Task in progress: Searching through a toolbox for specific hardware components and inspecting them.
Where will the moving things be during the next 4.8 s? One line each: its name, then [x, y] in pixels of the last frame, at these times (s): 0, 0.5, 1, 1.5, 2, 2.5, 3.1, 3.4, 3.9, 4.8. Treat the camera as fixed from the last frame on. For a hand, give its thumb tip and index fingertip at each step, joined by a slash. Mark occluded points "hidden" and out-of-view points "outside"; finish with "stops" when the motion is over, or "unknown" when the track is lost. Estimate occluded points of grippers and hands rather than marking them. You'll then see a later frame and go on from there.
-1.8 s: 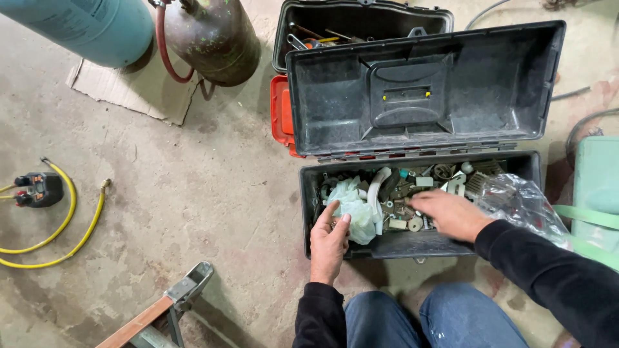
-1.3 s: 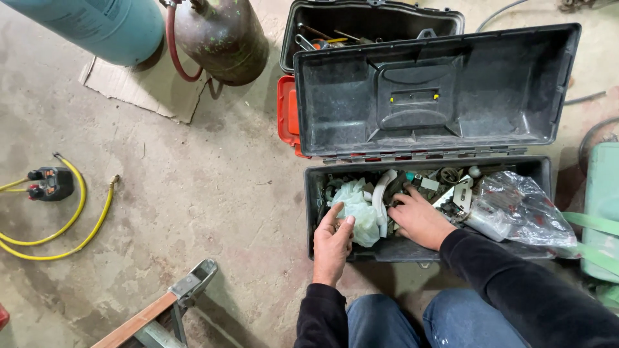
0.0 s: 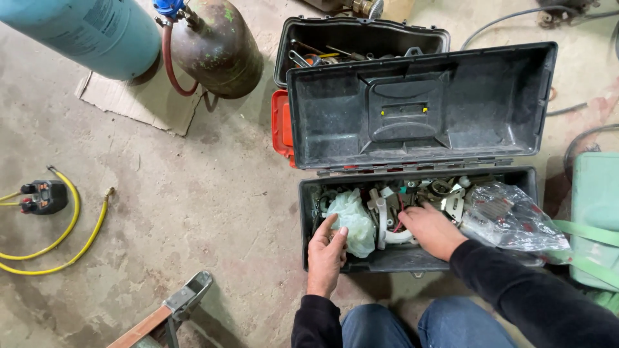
pale green plastic bag: [352, 222] [352, 222] [352, 222] [352, 222] [347, 216] [428, 216] [432, 210] [432, 210] [507, 216] [474, 231]
curved white plastic tube: [381, 218] [389, 217] [437, 189] [449, 184] [449, 184] [449, 184] [449, 184] [449, 184] hidden hidden
white paper scrap: hidden hidden hidden hidden hidden [352, 241] [347, 225] [382, 233] [469, 178] hidden
blue wire bundle: hidden hidden hidden hidden hidden [375, 238] [407, 223] [424, 215] [455, 200] [419, 223]
left hand: [345, 230]/[338, 215] [347, 227]/[341, 213] [341, 227]/[316, 211] [341, 226]/[318, 212] [340, 224]/[320, 210] [337, 223]/[318, 208] [322, 217]/[319, 214] [320, 214]/[315, 211] [296, 211]/[295, 211] [295, 214]/[293, 215]
right hand: [415, 228]/[405, 219] [414, 236]/[396, 218] [439, 220]/[431, 212] [421, 224]/[403, 212] [355, 235]/[362, 204] [478, 209]/[477, 209] [364, 229]/[350, 219] [392, 231]/[379, 223] [464, 189]/[463, 177] [361, 238]/[352, 205]

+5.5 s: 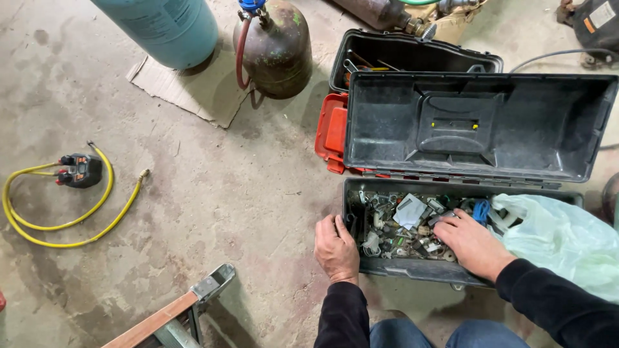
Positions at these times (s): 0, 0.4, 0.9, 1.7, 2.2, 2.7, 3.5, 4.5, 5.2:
small brass fittings: hidden hidden hidden hidden hidden hidden [427, 279] [344, 249] [343, 252]
white paper scrap: [410, 211] [410, 211] [439, 236] hidden hidden [452, 230] stops
left hand: [338, 218]/[334, 217] [337, 218]/[334, 217] [338, 218]/[335, 219] [336, 220]/[334, 219] [336, 220]/[334, 220] [334, 222]/[332, 223] [414, 252]/[440, 261] [331, 229]/[344, 236] [330, 231]/[343, 239]
right hand: [453, 242]/[435, 232] [444, 246]/[432, 239] [453, 249]/[439, 236] [413, 232]/[401, 214] [432, 232]/[432, 228] [422, 222]/[413, 207] [438, 266]/[436, 244] [401, 243]/[390, 227] [413, 242]/[406, 229]

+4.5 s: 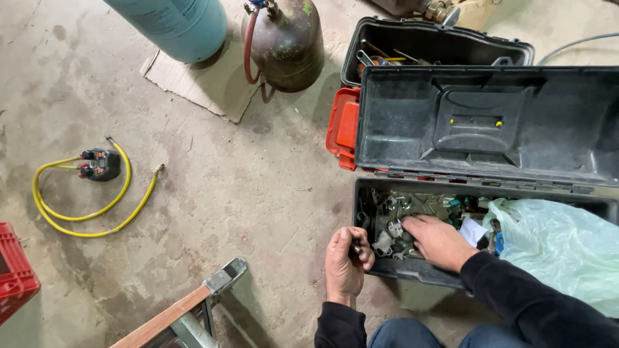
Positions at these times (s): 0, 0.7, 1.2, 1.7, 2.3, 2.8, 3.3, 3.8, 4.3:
right hand: [418, 243]/[406, 226] [431, 243]/[423, 228] [393, 252]/[395, 221] [415, 249]/[412, 231] [413, 257]/[404, 234] [420, 232]/[407, 216] [433, 243]/[417, 228] [446, 251]/[418, 236] [419, 234]/[390, 213]

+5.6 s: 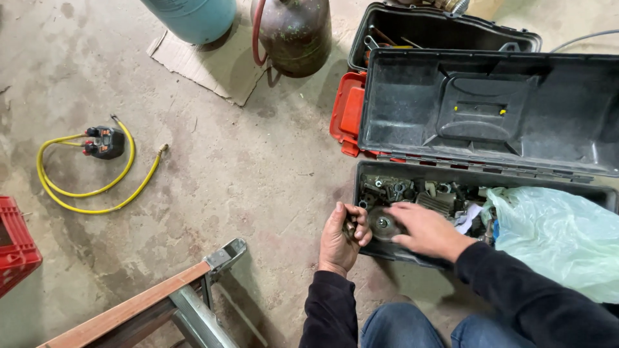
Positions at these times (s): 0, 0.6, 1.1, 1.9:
round metal disc: [383, 224] [425, 222] [418, 217] [418, 217]
right hand: [396, 238]/[391, 211] [443, 243]/[439, 235] [380, 244]/[372, 242] [389, 238]/[373, 230]

